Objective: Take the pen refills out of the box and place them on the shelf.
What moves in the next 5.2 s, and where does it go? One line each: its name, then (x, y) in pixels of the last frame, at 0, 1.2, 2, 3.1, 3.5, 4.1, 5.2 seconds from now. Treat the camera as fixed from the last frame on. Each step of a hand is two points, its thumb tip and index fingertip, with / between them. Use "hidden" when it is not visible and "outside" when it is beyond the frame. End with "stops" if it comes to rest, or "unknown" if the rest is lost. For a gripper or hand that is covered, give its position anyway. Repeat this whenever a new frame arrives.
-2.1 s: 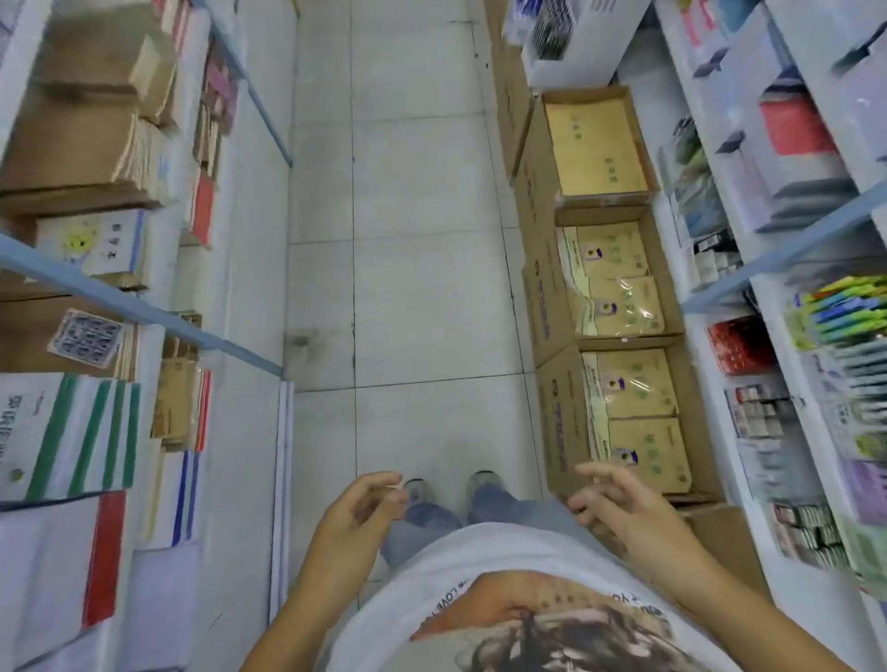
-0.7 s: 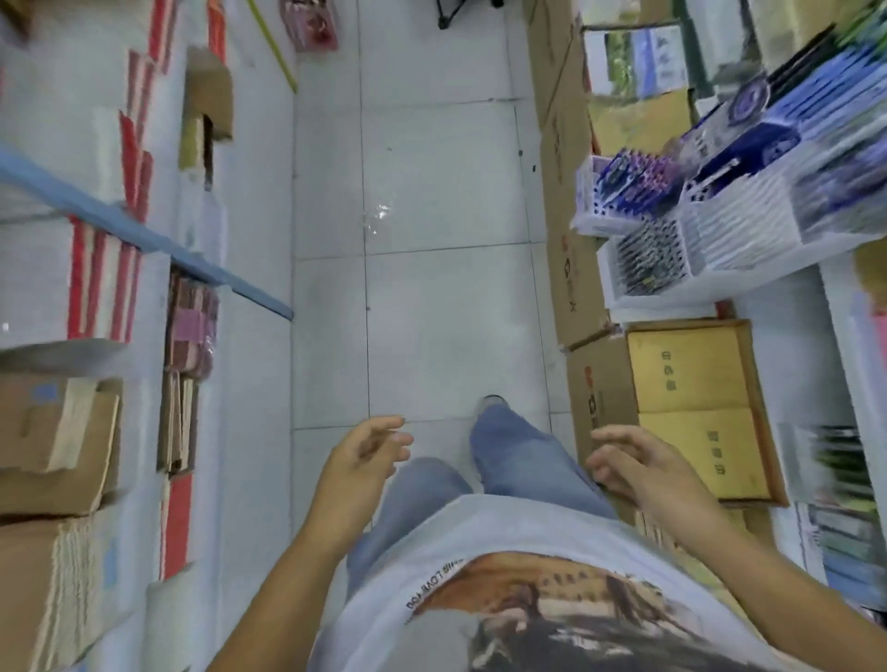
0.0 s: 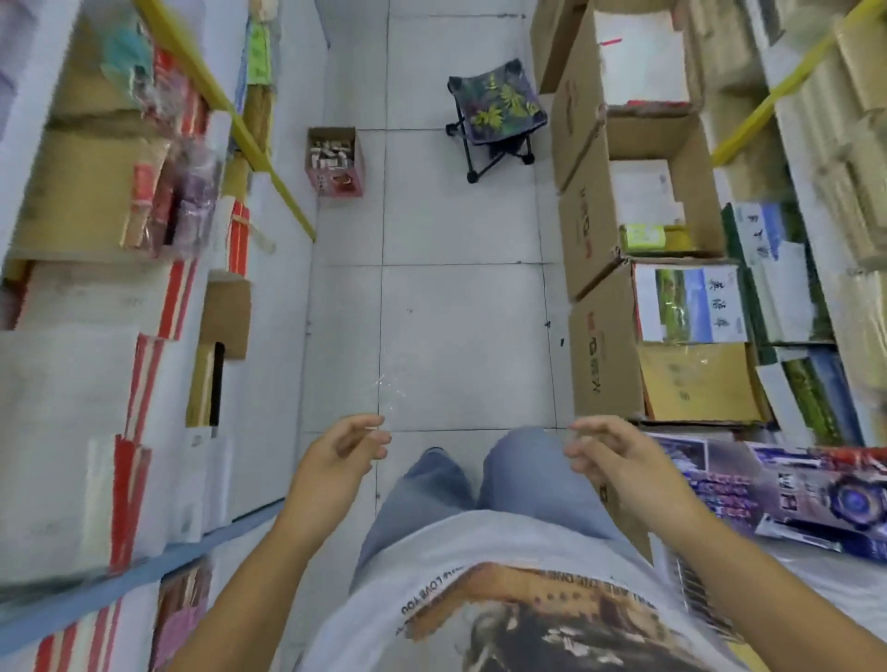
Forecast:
left hand: (370, 434)/(383, 422) outside outside (340, 132)/(338, 134) (341, 165)/(333, 177) (344, 169)/(333, 164) (345, 169)/(335, 170)
right hand: (587, 442)/(571, 429) outside outside (321, 100)/(321, 110) (332, 157)/(312, 154) (341, 164)/(316, 161) (339, 167)/(326, 167)

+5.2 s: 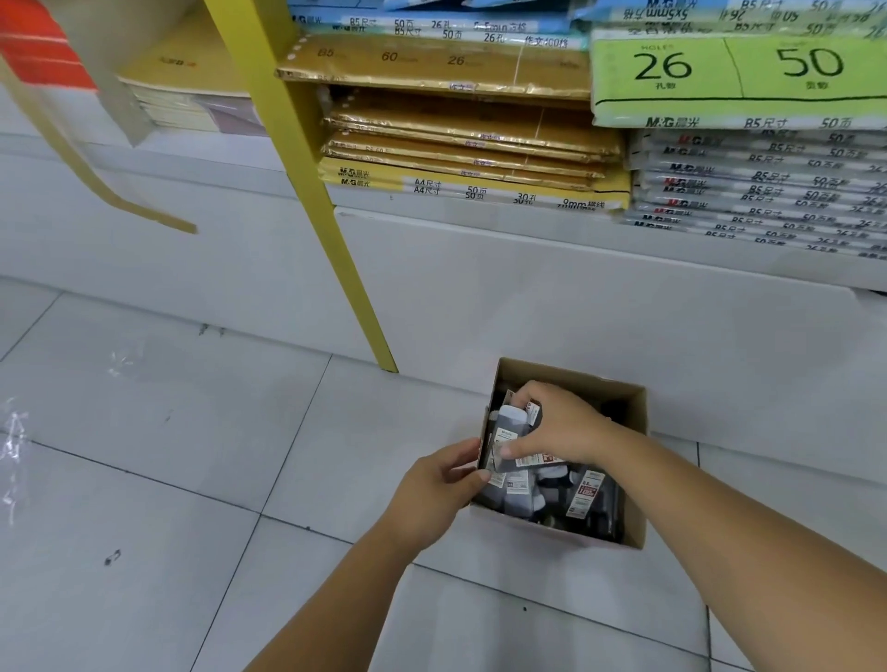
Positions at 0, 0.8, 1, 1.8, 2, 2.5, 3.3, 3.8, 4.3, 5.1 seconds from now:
clear case of dark refills: (528, 412) (529, 388) (534, 375) (559, 384) (543, 346) hidden hidden outside hidden hidden
clear case of dark refills: (538, 457) (559, 453) (560, 447) (511, 405) (480, 370) outside outside hidden hidden outside
clear case of dark refills: hidden hidden hidden (510, 450) (485, 425) (390, 175) outside outside outside outside
clear case of dark refills: hidden hidden hidden (462, 387) (437, 330) outside hidden hidden hidden outside
clear case of dark refills: hidden hidden hidden (502, 372) (481, 330) outside hidden hidden hidden hidden
left hand: (484, 470)/(490, 439) (509, 461)/(487, 408) (547, 455)/(547, 411) (500, 399)/(504, 383) (494, 360)/(487, 342) outside unknown
right hand: (498, 454)/(511, 415) (510, 434)/(510, 414) (514, 418)/(513, 397) (530, 429)/(520, 384) (512, 393)/(499, 334) outside unknown

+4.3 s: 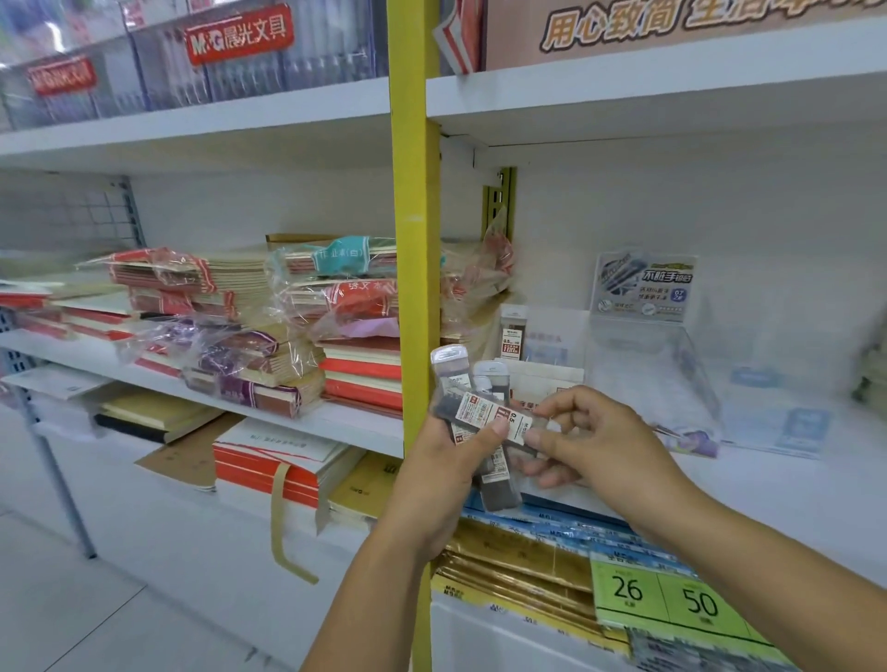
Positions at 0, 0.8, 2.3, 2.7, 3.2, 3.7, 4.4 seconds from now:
clear case of dark refills: (492, 418) (516, 329) hidden hidden hidden hidden hidden
clear case of dark refills: (493, 457) (470, 424) (512, 333) (508, 339) (502, 348) hidden hidden
clear case of dark refills: (453, 381) (440, 390) (452, 387) (475, 386) (518, 307) (509, 334) (509, 337)
clear case of dark refills: (493, 385) (480, 388) (475, 409) (470, 416) (465, 424) (465, 423) (564, 303)
left hand: (507, 423)/(495, 388) (474, 412)/(474, 381) (488, 410)/(486, 392) (506, 423)/(496, 392) (470, 404)/(484, 391) (469, 399)/(480, 383) (517, 393)/(511, 359)
right hand: (525, 435)/(533, 417) (516, 311)/(512, 293) (511, 315)/(510, 299) (488, 334)/(473, 332) (522, 295)/(528, 281) (508, 321)/(510, 301) (583, 262)/(582, 263)

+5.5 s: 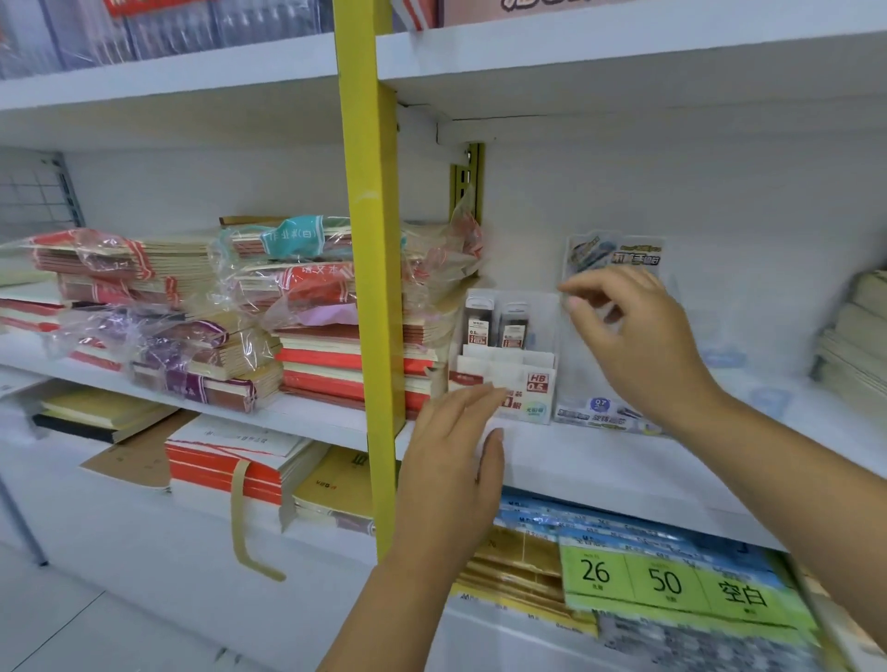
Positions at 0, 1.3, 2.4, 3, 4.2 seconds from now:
left hand: (497, 428)/(504, 388) outside outside outside outside
right hand: (570, 300)/(555, 286) outside outside outside outside

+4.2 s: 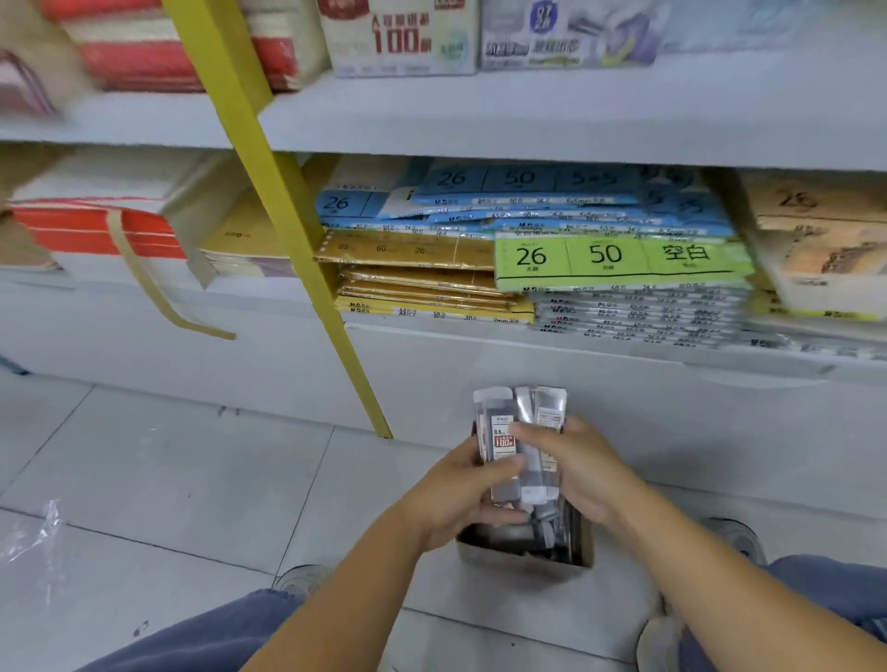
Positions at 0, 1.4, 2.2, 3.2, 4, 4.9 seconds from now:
clear case of dark refills: (549, 432) (447, 94) outside outside stops
clear case of dark refills: hidden outside outside outside (405, 31) outside
clear case of dark refills: hidden (251, 47) (251, 11) outside outside outside
bunch of clear refill cases: (503, 443) (297, 52) (289, 11) (298, 14) (262, 9) outside
left hand: (531, 460)/(527, 434) (364, 70)/(332, 33) (341, 19)/outside (361, 27)/outside (340, 38)/outside outside
right hand: (509, 430)/(506, 414) (478, 72)/(455, 16) outside outside (424, 48)/outside outside

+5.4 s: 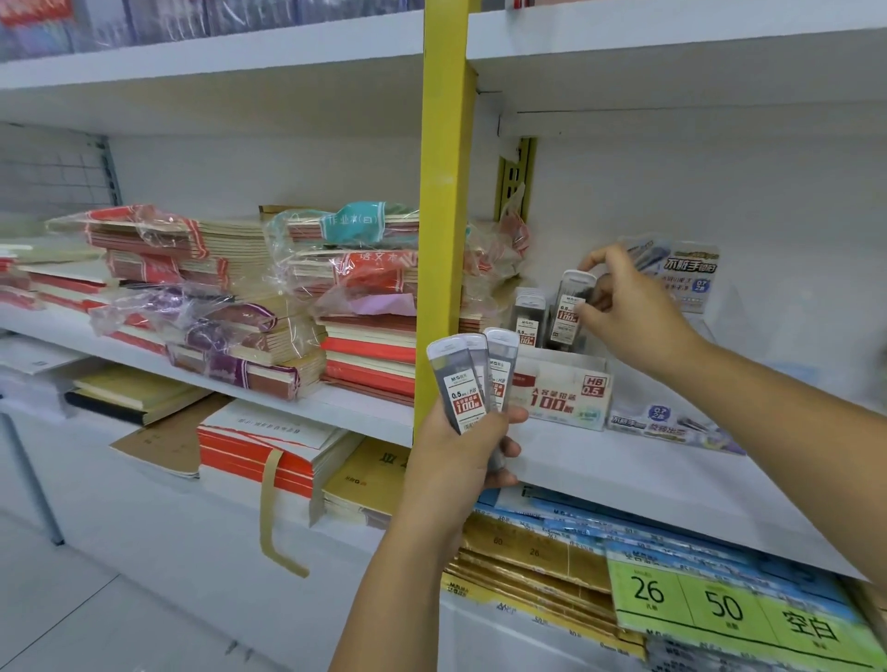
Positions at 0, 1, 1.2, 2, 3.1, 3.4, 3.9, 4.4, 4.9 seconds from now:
clear case of dark refills: (499, 377) (536, 398) (579, 333) (568, 313) (559, 328) (558, 328) (567, 326) stops
clear case of dark refills: hidden (504, 389) (486, 392) (490, 388) (490, 388) (492, 388) (535, 391) (610, 382) (597, 324)
bunch of clear refill cases: (464, 395) (482, 409) (466, 411) (468, 410) (467, 410) (467, 411) (509, 420) (536, 435) (512, 418)
left hand: (508, 411)/(510, 391) (531, 410)/(531, 393) (514, 406)/(508, 393) (496, 397)/(503, 416) (497, 397)/(503, 416) (497, 399)/(505, 419) (537, 405)/(547, 396) (558, 420)/(566, 408) (534, 402)/(542, 395)
right hand: (574, 308)/(578, 274) (544, 370)/(531, 336) (600, 305)/(600, 280) (576, 282)/(569, 265) (560, 297)/(562, 283) (563, 298)/(564, 281) (548, 358)/(535, 333) (638, 340)/(637, 321) (605, 300)/(601, 279)

